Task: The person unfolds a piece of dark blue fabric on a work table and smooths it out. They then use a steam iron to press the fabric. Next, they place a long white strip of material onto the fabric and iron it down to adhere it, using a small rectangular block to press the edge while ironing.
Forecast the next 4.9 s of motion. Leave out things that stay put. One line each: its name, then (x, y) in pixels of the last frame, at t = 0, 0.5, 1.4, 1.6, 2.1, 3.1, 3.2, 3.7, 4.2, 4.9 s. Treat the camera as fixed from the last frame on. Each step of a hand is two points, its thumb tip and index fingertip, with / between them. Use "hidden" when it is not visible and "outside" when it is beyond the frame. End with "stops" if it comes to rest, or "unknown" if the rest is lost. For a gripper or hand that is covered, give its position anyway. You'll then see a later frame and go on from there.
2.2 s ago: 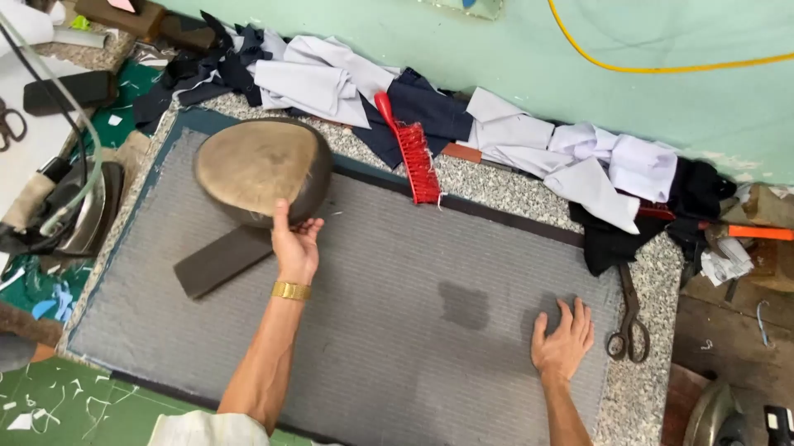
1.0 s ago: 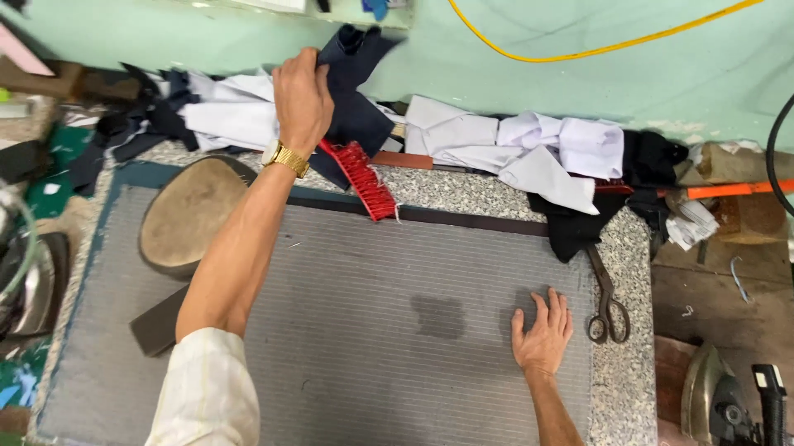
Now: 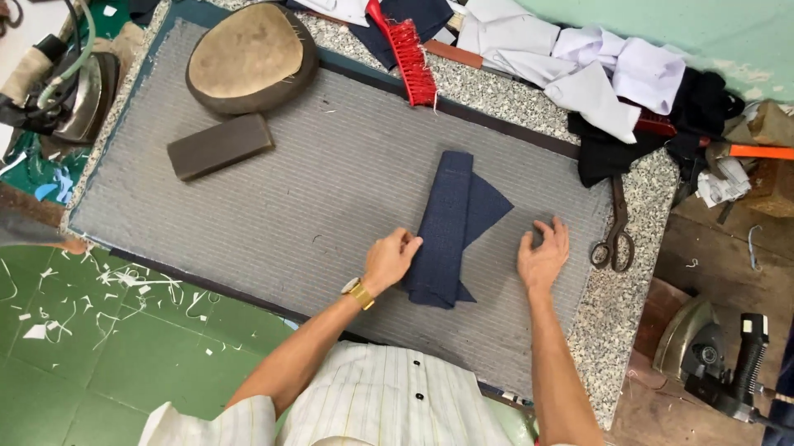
dark blue fabric piece: (449, 227) (458, 212) (418, 216) (435, 221) (451, 265) (413, 255) (406, 257) (465, 167) (425, 215) (416, 245)
left hand: (422, 241)/(411, 245) (466, 244)/(447, 241) (416, 245)/(407, 246) (413, 228)/(408, 231) (371, 242)/(362, 239) (299, 195)/(294, 196) (277, 187)/(270, 188) (235, 96)/(229, 104) (269, 215)/(274, 212) (262, 233)/(260, 218)
right hand: (527, 234)/(536, 223) (436, 284)/(432, 273) (439, 247)/(448, 258) (458, 247)/(462, 254) (511, 303)/(523, 305) (525, 250)/(542, 232) (531, 249)/(541, 240) (719, 238)/(721, 227) (551, 322)/(544, 309) (525, 322)/(537, 306)

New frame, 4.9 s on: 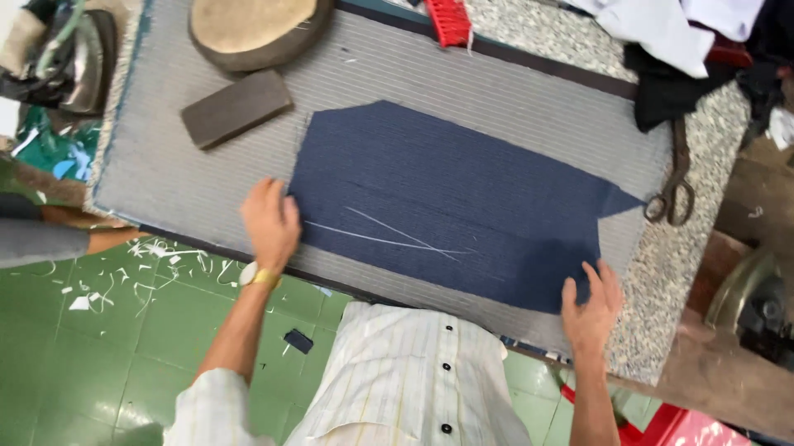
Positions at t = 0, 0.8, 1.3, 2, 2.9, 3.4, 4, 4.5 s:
steam iron with black handle: (751, 310) (751, 310) (751, 310) (772, 310) (621, 301) (464, 254) (594, 291) (397, 207)
left hand: (287, 199)/(284, 183) (371, 166)/(358, 136) (373, 167)/(358, 136) (376, 167)/(363, 136) (371, 164)/(358, 134) (369, 167)/(355, 135) (370, 167)/(356, 134) (310, 155)/(309, 133)
right hand: (569, 280)/(584, 264) (577, 209)/(606, 191) (656, 223)/(687, 207) outside (614, 276)/(655, 268) (426, 231)/(445, 226) (599, 251)/(619, 262) (340, 182)/(371, 176)

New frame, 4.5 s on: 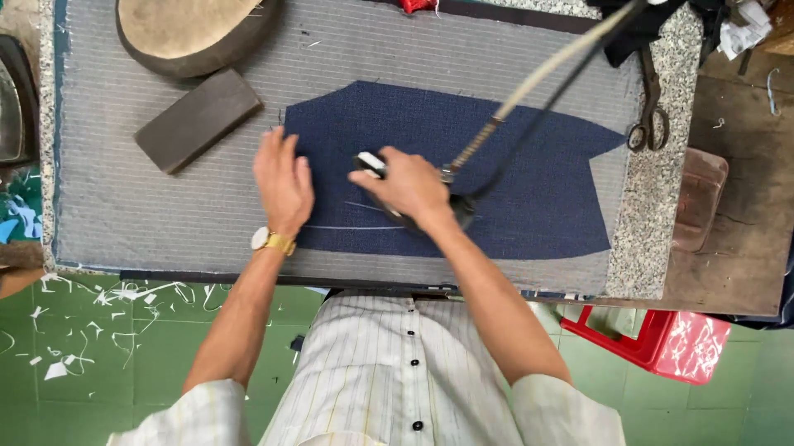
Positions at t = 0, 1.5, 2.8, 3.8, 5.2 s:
steam iron with black handle: (407, 192) (397, 194) (617, 232) (725, 189) (731, 186)
left hand: (302, 157)/(296, 134) (254, 191)/(252, 172) (349, 191)/(336, 170) (517, 188)/(513, 175) outside
right hand: (351, 179)/(376, 165) (343, 185)/(367, 173) (600, 198)/(608, 204) (748, 135)/(747, 170) (550, 142)/(565, 139)

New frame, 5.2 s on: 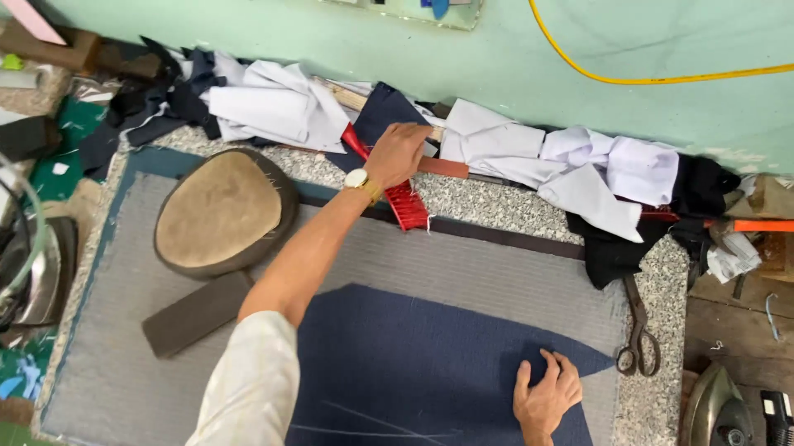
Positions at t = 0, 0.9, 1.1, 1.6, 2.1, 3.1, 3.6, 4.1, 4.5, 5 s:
tied bundle of white strips: hidden (376, 94) (417, 107) (413, 92) (405, 86) (393, 296) (465, 423) (539, 428) (535, 420) (527, 424)
left hand: (422, 143)/(434, 130) (428, 118)/(431, 120) (439, 124)/(439, 116) (435, 99)/(432, 109) (446, 80)/(433, 91) (435, 318)/(435, 312) (429, 432)/(430, 425) (427, 428)/(438, 408) (371, 431)/(369, 405) (373, 430)/(370, 401)
right hand: (527, 361)/(543, 355) (525, 362)/(544, 355) (523, 363)/(543, 354) (522, 362)/(542, 352) (520, 364)/(543, 353) (499, 381)/(512, 354) (517, 423)/(520, 388) (571, 403)/(573, 373) (569, 400)/(570, 376) (574, 411)/(574, 384)

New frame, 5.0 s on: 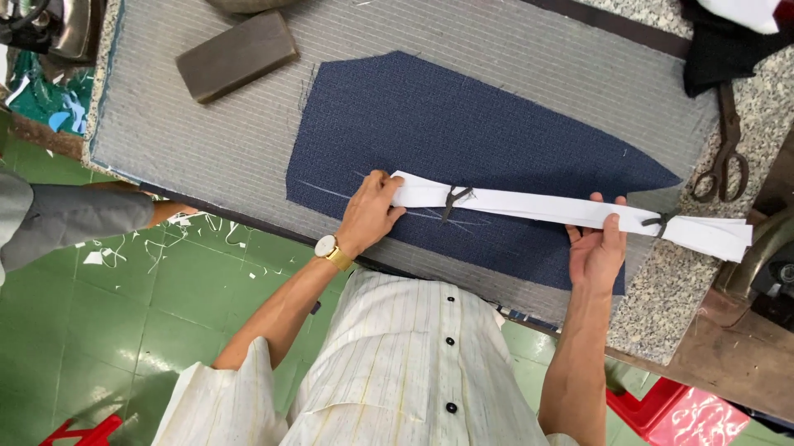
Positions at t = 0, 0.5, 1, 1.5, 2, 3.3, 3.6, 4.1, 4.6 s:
tied bundle of white strips: (564, 212) (563, 214) (560, 216) (571, 212) (584, 208) hidden (678, 205) (554, 42) outside
long white strip with pointed end: hidden hidden hidden hidden (377, 198) (359, 165) (388, 95) stops
long white strip with rounded end: hidden hidden hidden hidden hidden (362, 170) (387, 100) stops
left hand: (401, 212)/(401, 183) (399, 214)/(388, 198) (412, 199)/(401, 206) (408, 202)/(408, 208) (380, 193)/(377, 201) (397, 160)/(359, 93) (512, 201)/(537, 155) (430, 37)/outside outside
right hand: (615, 218)/(622, 198) (616, 223)/(624, 204) (619, 222)/(625, 203) (651, 209)/(643, 201) (680, 209)/(669, 201) unknown

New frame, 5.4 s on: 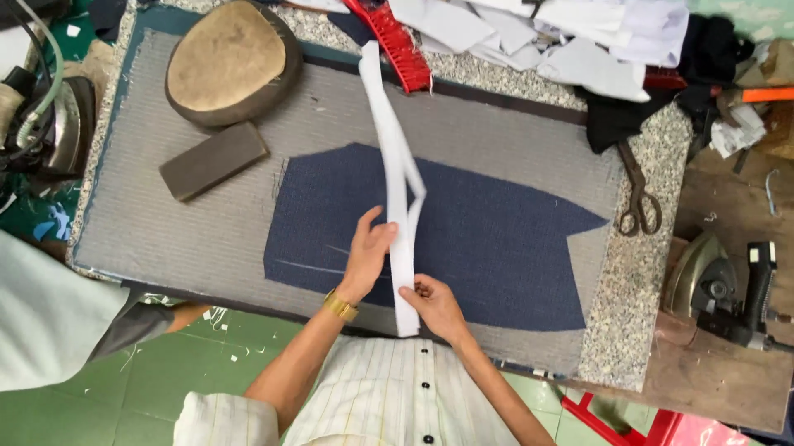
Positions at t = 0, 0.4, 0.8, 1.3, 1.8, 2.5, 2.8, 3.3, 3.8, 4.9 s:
long white strip with pointed end: (397, 192) (475, 250) (418, 269) (407, 249) (436, 257) (448, 154) (428, 127) stops
long white strip with rounded end: (417, 192) (478, 254) (422, 274) (411, 254) (440, 266) (451, 161) (469, 193) (470, 224) (462, 235) (416, 294)
left hand: (395, 226)/(378, 213) (434, 290)/(441, 254) (371, 293)/(372, 287) (349, 259)/(348, 249) (354, 268)/(363, 244) (373, 155)/(378, 131) (370, 135)/(370, 95) (457, 226)/(470, 208) (400, 213)/(404, 206) (355, 280)/(358, 280)
right hand: (400, 291)/(400, 286) (456, 270)/(439, 261) (504, 251)/(500, 236) (513, 263)/(512, 246) (548, 268)/(545, 260) (580, 184)/(564, 194) (594, 210)/(585, 211) (592, 249)/(593, 238) (588, 261)/(573, 265) (567, 330)/(569, 330)

